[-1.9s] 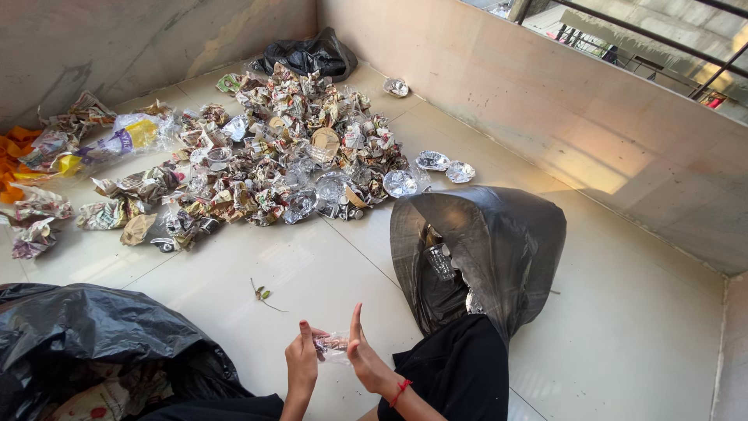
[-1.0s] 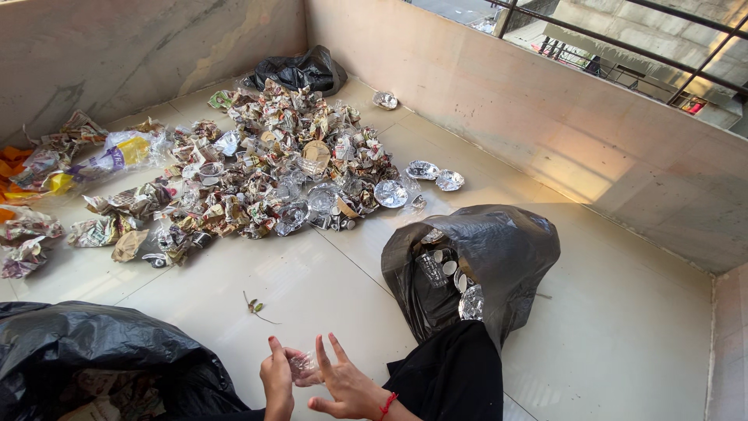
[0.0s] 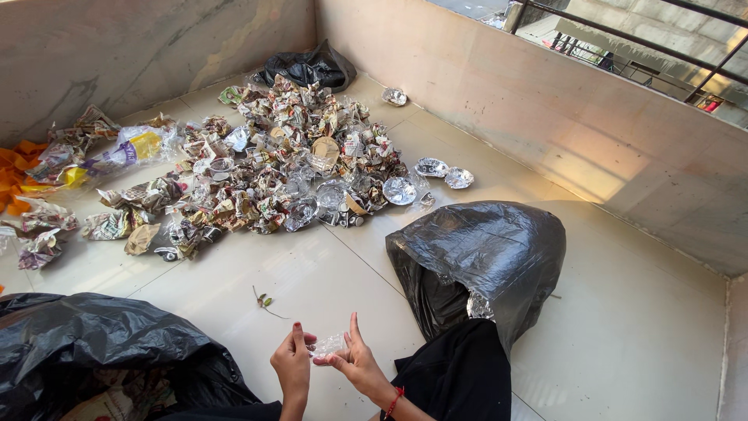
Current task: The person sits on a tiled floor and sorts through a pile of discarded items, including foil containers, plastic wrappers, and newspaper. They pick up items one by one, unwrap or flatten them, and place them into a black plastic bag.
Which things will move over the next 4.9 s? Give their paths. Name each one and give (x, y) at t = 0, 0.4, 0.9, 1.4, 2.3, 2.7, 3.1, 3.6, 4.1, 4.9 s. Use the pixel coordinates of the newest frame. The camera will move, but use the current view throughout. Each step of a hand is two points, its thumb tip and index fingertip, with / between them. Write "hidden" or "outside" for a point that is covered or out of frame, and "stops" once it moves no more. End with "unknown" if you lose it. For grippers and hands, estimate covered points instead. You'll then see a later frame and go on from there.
clear plastic cup: (330, 347) (327, 347) (329, 348) (342, 336) (357, 335) (458, 272) hidden hidden hidden hidden
silver foil bowl: (300, 213) (300, 213) (300, 213) (300, 213) (300, 213) (300, 213) (300, 213) (300, 213) (311, 268) (332, 336)
left hand: (298, 323)/(313, 341) (297, 322)/(311, 338) (302, 322)/(316, 336) (344, 341)/(331, 318) (370, 352)/(346, 326) (470, 294)/(452, 259) (384, 292)/(389, 282) (321, 239)/(303, 212) (329, 287)/(316, 272) (332, 356)/(345, 345)
right hand: (328, 353)/(360, 315) (326, 357)/(359, 316) (341, 348)/(348, 319) (373, 319)/(367, 303) (446, 257)/(456, 267) (477, 261)/(482, 242) (428, 266)/(415, 262) (381, 278)/(372, 281) (390, 275)/(378, 282) (346, 335)/(349, 307)

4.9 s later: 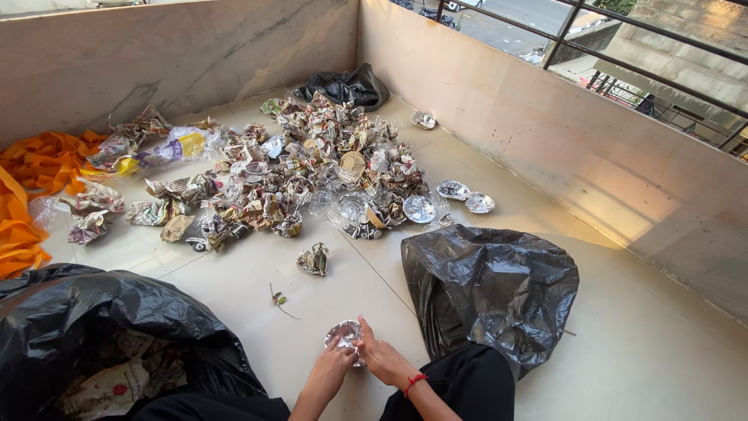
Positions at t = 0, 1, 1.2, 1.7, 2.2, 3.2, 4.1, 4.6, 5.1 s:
silver foil bowl: (346, 341) (355, 344) (358, 350) (353, 351) (351, 356) (349, 350) (352, 365) (357, 353) (356, 347)
left hand: (342, 363)/(356, 355) (353, 348)/(344, 332) (345, 351)/(351, 327) (345, 345)/(345, 330) (342, 344)/(348, 326) (347, 335)/(344, 328) (348, 345)/(352, 334) (346, 341)/(355, 322) (338, 341)/(344, 318)
right hand: (359, 343)/(364, 316) (346, 345)/(358, 314) (352, 344)/(368, 314) (361, 333)/(365, 313) (361, 347)/(358, 316) (361, 331)/(375, 299) (358, 355)/(366, 312) (362, 345)/(359, 333) (363, 346)/(368, 313)

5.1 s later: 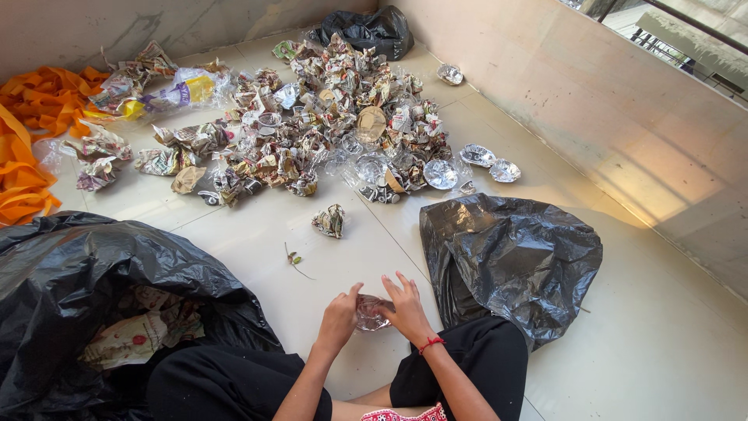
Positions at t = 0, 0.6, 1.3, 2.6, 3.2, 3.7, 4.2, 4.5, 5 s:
left hand: (353, 306)/(359, 284) (357, 296)/(357, 290) (358, 300)/(361, 277) (361, 296)/(356, 298) (361, 299)/(362, 293) (367, 306)/(375, 290) (362, 299)/(364, 292) (367, 306)/(372, 289) (368, 306)/(368, 300)
right hand: (378, 312)/(385, 279) (376, 303)/(382, 274) (377, 297)/(379, 280) (378, 295)/(376, 286) (373, 300)/(373, 280) (378, 309)/(376, 284) (382, 302)/(387, 278) (380, 303)/(375, 285) (377, 309)/(381, 284)

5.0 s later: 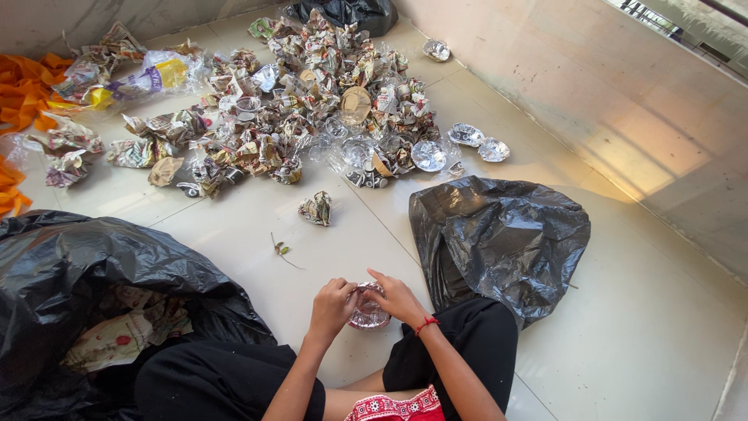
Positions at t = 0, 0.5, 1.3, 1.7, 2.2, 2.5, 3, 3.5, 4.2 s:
silver foil bowl: (368, 306) (365, 318) (372, 305) (361, 318) (372, 303) (403, 294) (469, 262) (480, 270) (497, 281)
colorful printed newspaper sheet: (316, 209) (316, 209) (316, 209) (316, 209) (316, 209) (316, 209) (316, 209) (316, 209) (352, 264)
left hand: (357, 292)/(357, 286) (364, 292)/(362, 291) (373, 299)/(370, 279) (358, 297)/(357, 292) (361, 288)/(359, 285) (395, 277)/(388, 282) (466, 256)/(458, 250) (371, 237)/(369, 233) (360, 267)/(349, 255)
right hand: (367, 294)/(370, 269) (367, 301)/(357, 277) (374, 288)/(376, 268) (362, 298)/(367, 272) (475, 232)/(493, 224) (519, 237)/(553, 239) (532, 244)/(536, 235) (525, 250)/(527, 234) (419, 245)/(398, 239)

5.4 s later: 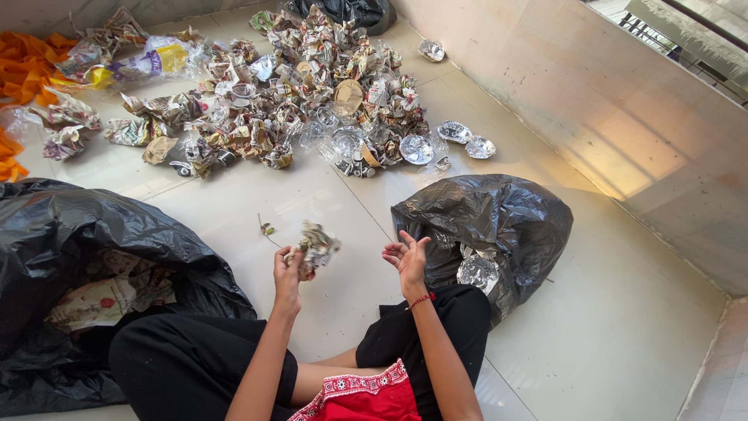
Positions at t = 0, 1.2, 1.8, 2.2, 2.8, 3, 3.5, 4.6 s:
colorful printed newspaper sheet: (317, 247) (331, 275) (338, 279) (339, 275) (338, 273) (340, 270) (345, 265) (351, 273)
left hand: (300, 250)/(295, 247) (321, 274)/(326, 263) (358, 289)/(327, 258) (350, 297)/(329, 259) (350, 296)/(330, 258) (343, 297)/(332, 260) (342, 308)/(327, 258) (311, 273)/(315, 247)
right hand: (429, 236)/(399, 230) (432, 237)/(403, 225) (383, 247)/(362, 252) (359, 262)/(376, 243) (370, 243)/(380, 228) (373, 247)/(393, 228) (385, 259)/(404, 242) (359, 249)/(376, 230)

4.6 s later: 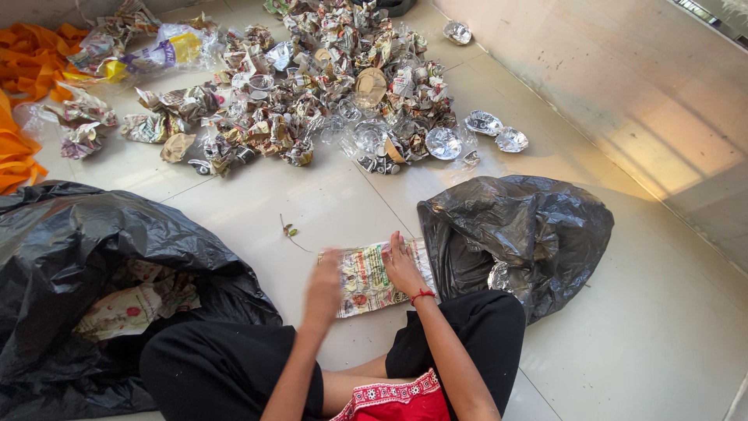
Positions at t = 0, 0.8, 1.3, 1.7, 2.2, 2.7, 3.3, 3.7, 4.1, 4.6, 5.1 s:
small crumpled newspaper scrap: hidden hidden (361, 276) (364, 276) (362, 276) (355, 265) (351, 265) (353, 269) (362, 271) (190, 305) hidden
left hand: (334, 278)/(336, 251) (370, 308)/(349, 259) (350, 281)/(358, 266) (357, 278)/(356, 271) (351, 272)/(350, 269) (349, 273)/(350, 259) (346, 268)/(349, 255) (344, 271)/(349, 265) (361, 284)/(363, 268) (191, 322)/(176, 302) (177, 273)/(176, 268)
right hand: (382, 252)/(398, 230) (383, 265)/(408, 242) (399, 255)/(387, 249) (413, 253)/(393, 251) (393, 257)/(376, 248) (402, 256)/(376, 248) (397, 252)/(378, 243) (382, 260)/(383, 244) (399, 263)/(385, 252) (335, 276)/(307, 259) (299, 287)/(292, 264)

